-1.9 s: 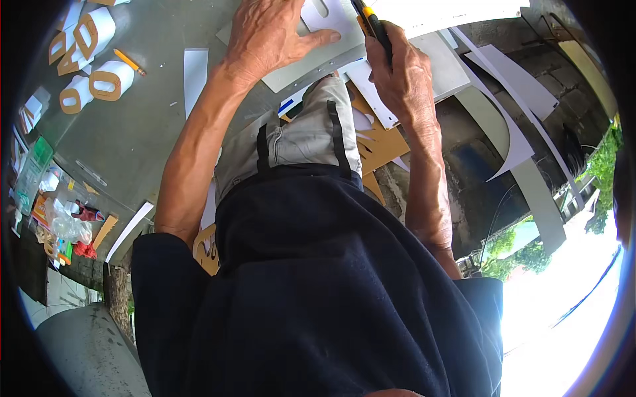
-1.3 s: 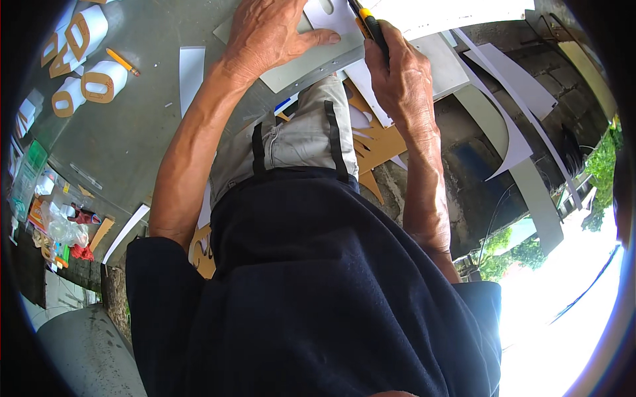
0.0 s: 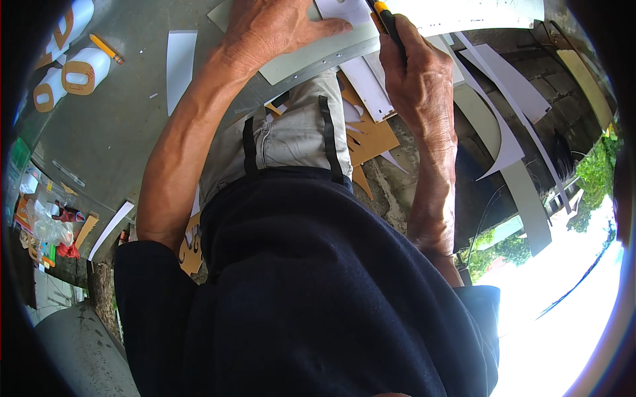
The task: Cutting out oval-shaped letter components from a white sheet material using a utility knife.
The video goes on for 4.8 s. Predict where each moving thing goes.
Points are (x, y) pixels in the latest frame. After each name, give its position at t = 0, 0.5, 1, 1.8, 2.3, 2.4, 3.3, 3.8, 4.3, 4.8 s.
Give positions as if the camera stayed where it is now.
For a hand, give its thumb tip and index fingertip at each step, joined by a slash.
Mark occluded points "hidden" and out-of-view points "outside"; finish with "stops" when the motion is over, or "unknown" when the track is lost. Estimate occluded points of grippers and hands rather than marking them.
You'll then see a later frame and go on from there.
black and yellow utility knife: (386, 17) (385, 19) (385, 21) (379, 26) (381, 28) (380, 29) (386, 23) (377, 25) stops
right hand: (384, 39)/(392, 35) (384, 43)/(392, 38) (381, 45)/(390, 45) (372, 48)/(380, 45) (374, 48)/(385, 54) (374, 49)/(384, 55) (393, 46)/(403, 47) (378, 48)/(385, 43) (379, 47)/(385, 45) (376, 49)/(383, 50)

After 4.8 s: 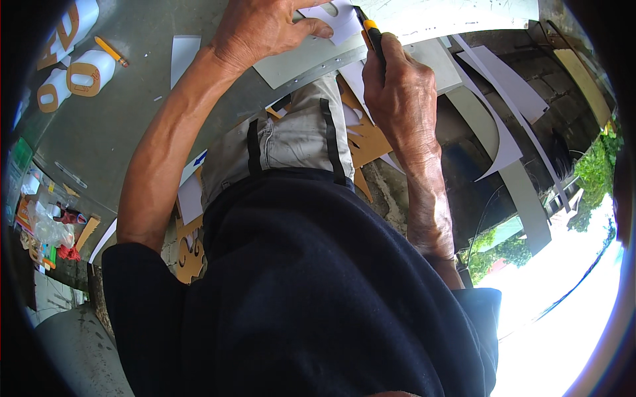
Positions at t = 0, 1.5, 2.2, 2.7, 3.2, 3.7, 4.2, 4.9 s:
white sheet piece with oval slot: (337, 17) (341, 20) (340, 23) (341, 24) (345, 22) (348, 25) stops
left hand: (324, 34)/outside (332, 36)/outside (328, 30)/(333, 0) (328, 30)/(334, 1) (334, 32)/(338, 2) (332, 34)/(339, 11) unknown
right hand: (372, 53)/(379, 54) (386, 50)/(394, 51) (370, 58)/(381, 58) (364, 60)/(373, 67) (371, 58)/(382, 66) (380, 54)/(389, 55) (373, 60)/(379, 64) (371, 64)/(378, 68)

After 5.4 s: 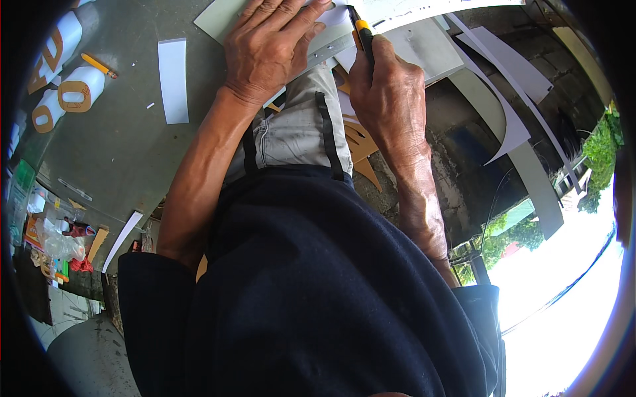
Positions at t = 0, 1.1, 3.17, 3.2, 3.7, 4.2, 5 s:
black and yellow utility knife: (364, 33) (366, 6) (362, 23) (362, 23) (370, 10) (360, 7) (357, 11)
white sheet piece with oval slot: (335, 15) (324, 8) (326, 9) (327, 8) (324, 20) (309, 26) (308, 30)
left hand: (317, 21)/outside (319, 25)/outside (320, 23)/outside (320, 23)/outside (329, 38)/outside (318, 60)/outside (310, 59)/outside
right hand: (361, 54)/(370, 59) (378, 31)/(383, 28) (361, 47)/(373, 49) (361, 49)/(373, 50) (388, 29)/(396, 26) (374, 29)/(382, 25) (361, 31)/(368, 25)

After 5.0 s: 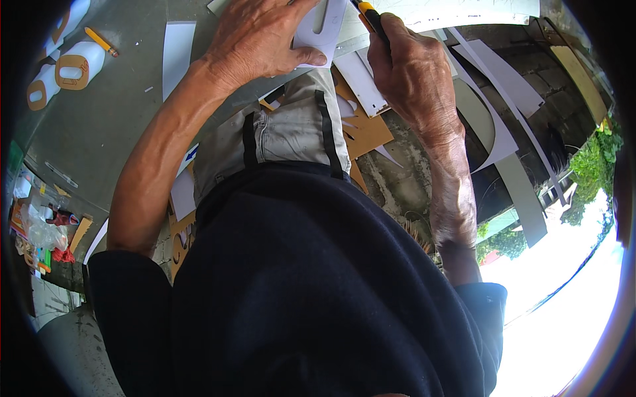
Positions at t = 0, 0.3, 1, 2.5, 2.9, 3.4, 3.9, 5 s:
black and yellow utility knife: (371, 15) (369, 17) (365, 22) (363, 27) (360, 34) (376, 37) (365, 29) (365, 32)
left hand: (317, 56)/outside (318, 56)/outside (316, 52)/outside (328, 53)/outside (330, 53)/outside (323, 49)/outside stops
right hand: (373, 35)/(380, 30) (370, 39)/(378, 34) (364, 43)/(374, 48) (357, 46)/(367, 57) (351, 53)/(364, 65) (368, 56)/(374, 65) (358, 50)/(369, 60) (360, 53)/(369, 62)

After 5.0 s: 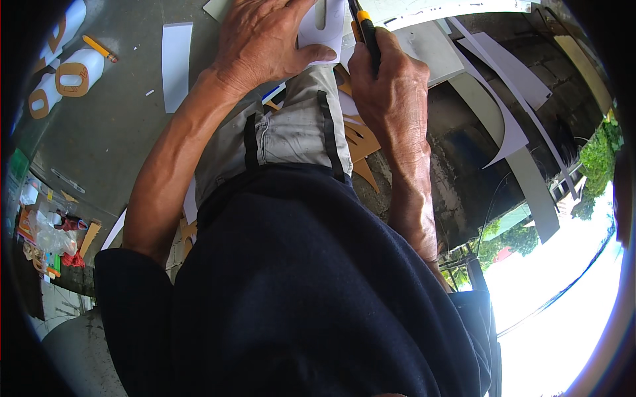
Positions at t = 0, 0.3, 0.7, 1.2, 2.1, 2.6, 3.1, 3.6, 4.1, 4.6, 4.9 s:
black and yellow utility knife: (366, 25) (365, 26) (367, 22) (362, 27) (363, 31) (386, 40) (364, 19) (362, 22) (362, 26) (360, 30) (359, 31)
white sheet piece with oval slot: (322, 26) (322, 26) (323, 27) (323, 25) (325, 22) (325, 11) (325, 15) stops
right hand: (362, 46)/(372, 56) (359, 47)/(370, 56) (361, 43)/(368, 47) (359, 46)/(365, 50) (358, 53)/(369, 60) (380, 60)/(388, 61) (358, 41)/(370, 42) (355, 45)/(369, 48) (356, 50)/(371, 55) (354, 52)/(370, 59) (353, 52)/(367, 60)

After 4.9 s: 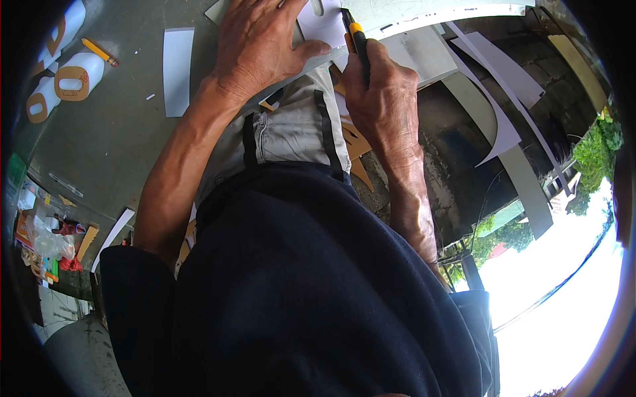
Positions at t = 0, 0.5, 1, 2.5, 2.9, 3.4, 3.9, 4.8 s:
left hand: (322, 40)/outside (329, 42)/outside (323, 45)/outside (319, 33)/outside (323, 35)/outside (328, 38)/outside (310, 45)/(315, 9) (306, 38)/(313, 9)
right hand: (351, 57)/(364, 64) (348, 60)/(361, 70) (360, 56)/(371, 59) (341, 63)/(354, 69) (340, 64)/(353, 72) (369, 53)/(379, 50) (371, 52)/(383, 53) (359, 62)/(370, 63)

